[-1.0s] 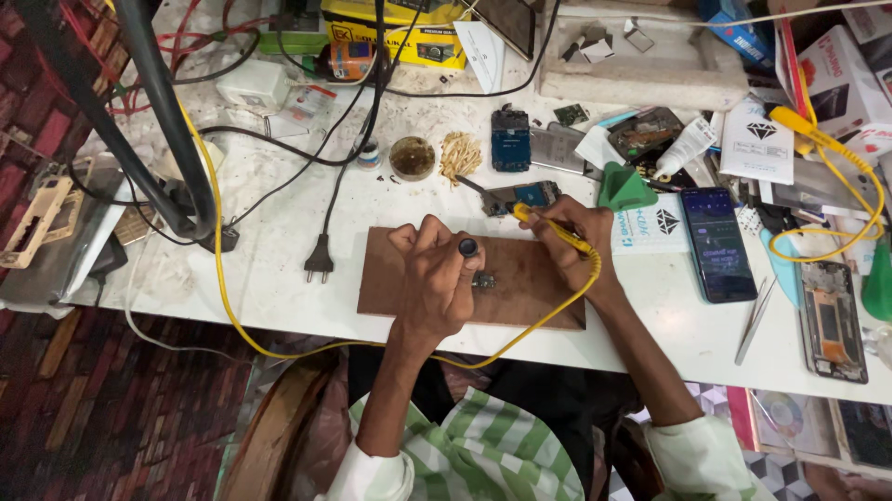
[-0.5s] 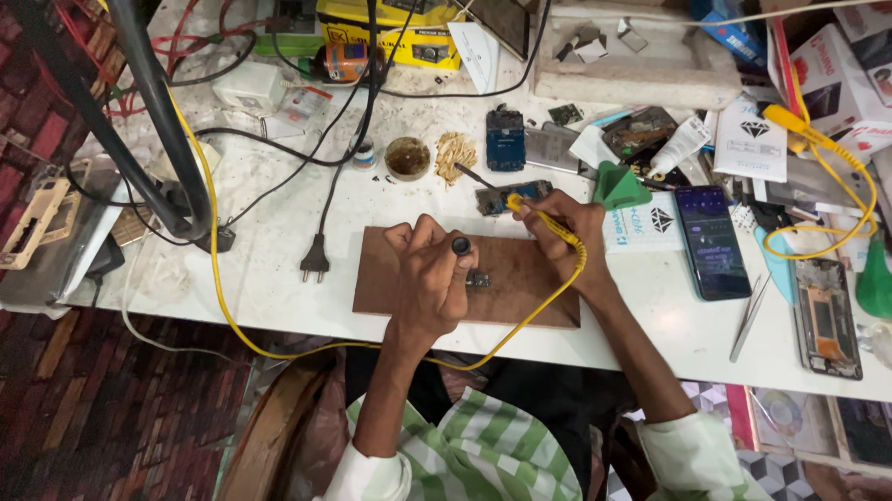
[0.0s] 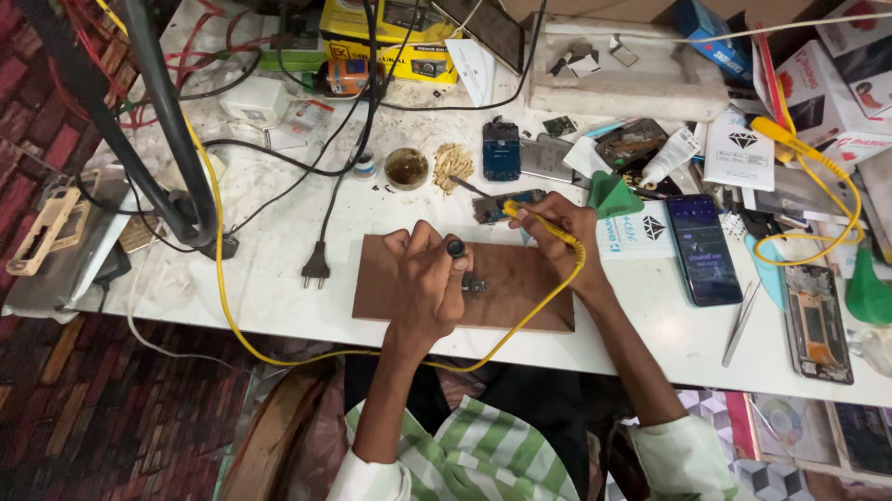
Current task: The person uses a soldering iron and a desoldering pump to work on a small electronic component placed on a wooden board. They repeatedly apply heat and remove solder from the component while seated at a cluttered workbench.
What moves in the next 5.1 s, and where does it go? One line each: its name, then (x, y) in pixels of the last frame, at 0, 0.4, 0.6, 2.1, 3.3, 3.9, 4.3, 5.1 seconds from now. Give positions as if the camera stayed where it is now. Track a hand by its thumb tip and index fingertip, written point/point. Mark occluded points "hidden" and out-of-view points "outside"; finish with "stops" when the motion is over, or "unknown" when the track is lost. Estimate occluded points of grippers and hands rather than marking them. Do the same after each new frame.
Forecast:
yellow soldering iron: (527, 217) (621, 247) (621, 321) (580, 303) stops
left hand: (465, 256)/(465, 268) (462, 253)/(462, 267) (452, 250)/(453, 265) (456, 243)/(459, 259) stops
right hand: (528, 213)/(529, 218) (642, 275)/(630, 248) (616, 339)/(636, 321) (615, 291)/(591, 303) stops

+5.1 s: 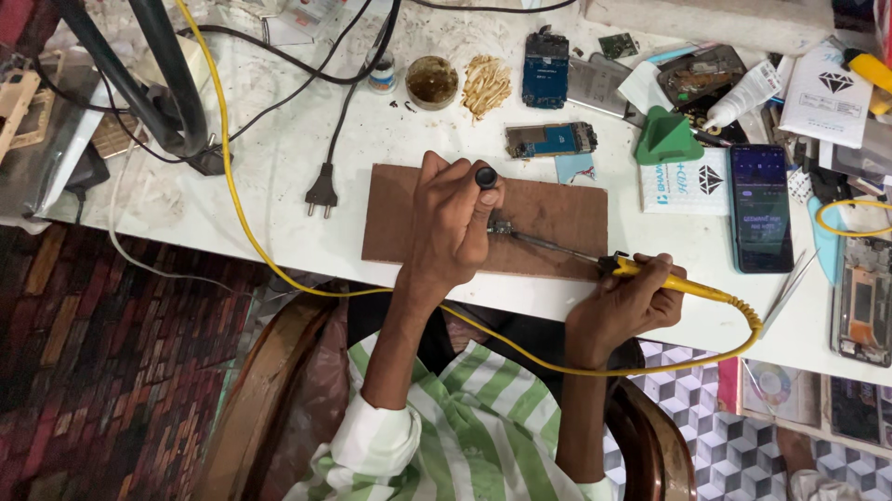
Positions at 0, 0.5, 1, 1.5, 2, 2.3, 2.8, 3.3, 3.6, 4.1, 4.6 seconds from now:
yellow soldering iron: (624, 266) (625, 265) (625, 268) (622, 276) (605, 276) (603, 256) (594, 259) (593, 253) (586, 262) (592, 247) (592, 241)
black-capped desoldering pump: (486, 181) (487, 182) (485, 186) (486, 188) (479, 187) (478, 187) (478, 191) (484, 202) (485, 203) (489, 196) (488, 196)
left hand: (495, 180)/(493, 202) (495, 181)/(495, 200) (495, 186)/(492, 206) (494, 188)/(493, 205) (490, 187)/(489, 204) (489, 186)/(486, 207) (491, 190)/(487, 210) (496, 202)/(491, 219) (494, 201)/(492, 218) (497, 197)/(490, 214) (497, 193)/(495, 213)
right hand: (669, 255)/(635, 268) (669, 254)/(636, 264) (668, 261)/(640, 270) (668, 269)/(636, 276) (640, 258)/(623, 275) (612, 237)/(605, 258) (585, 246)/(588, 252) (589, 243)/(603, 242) (588, 259)/(597, 250) (591, 237)/(610, 237) (598, 231)/(614, 225)

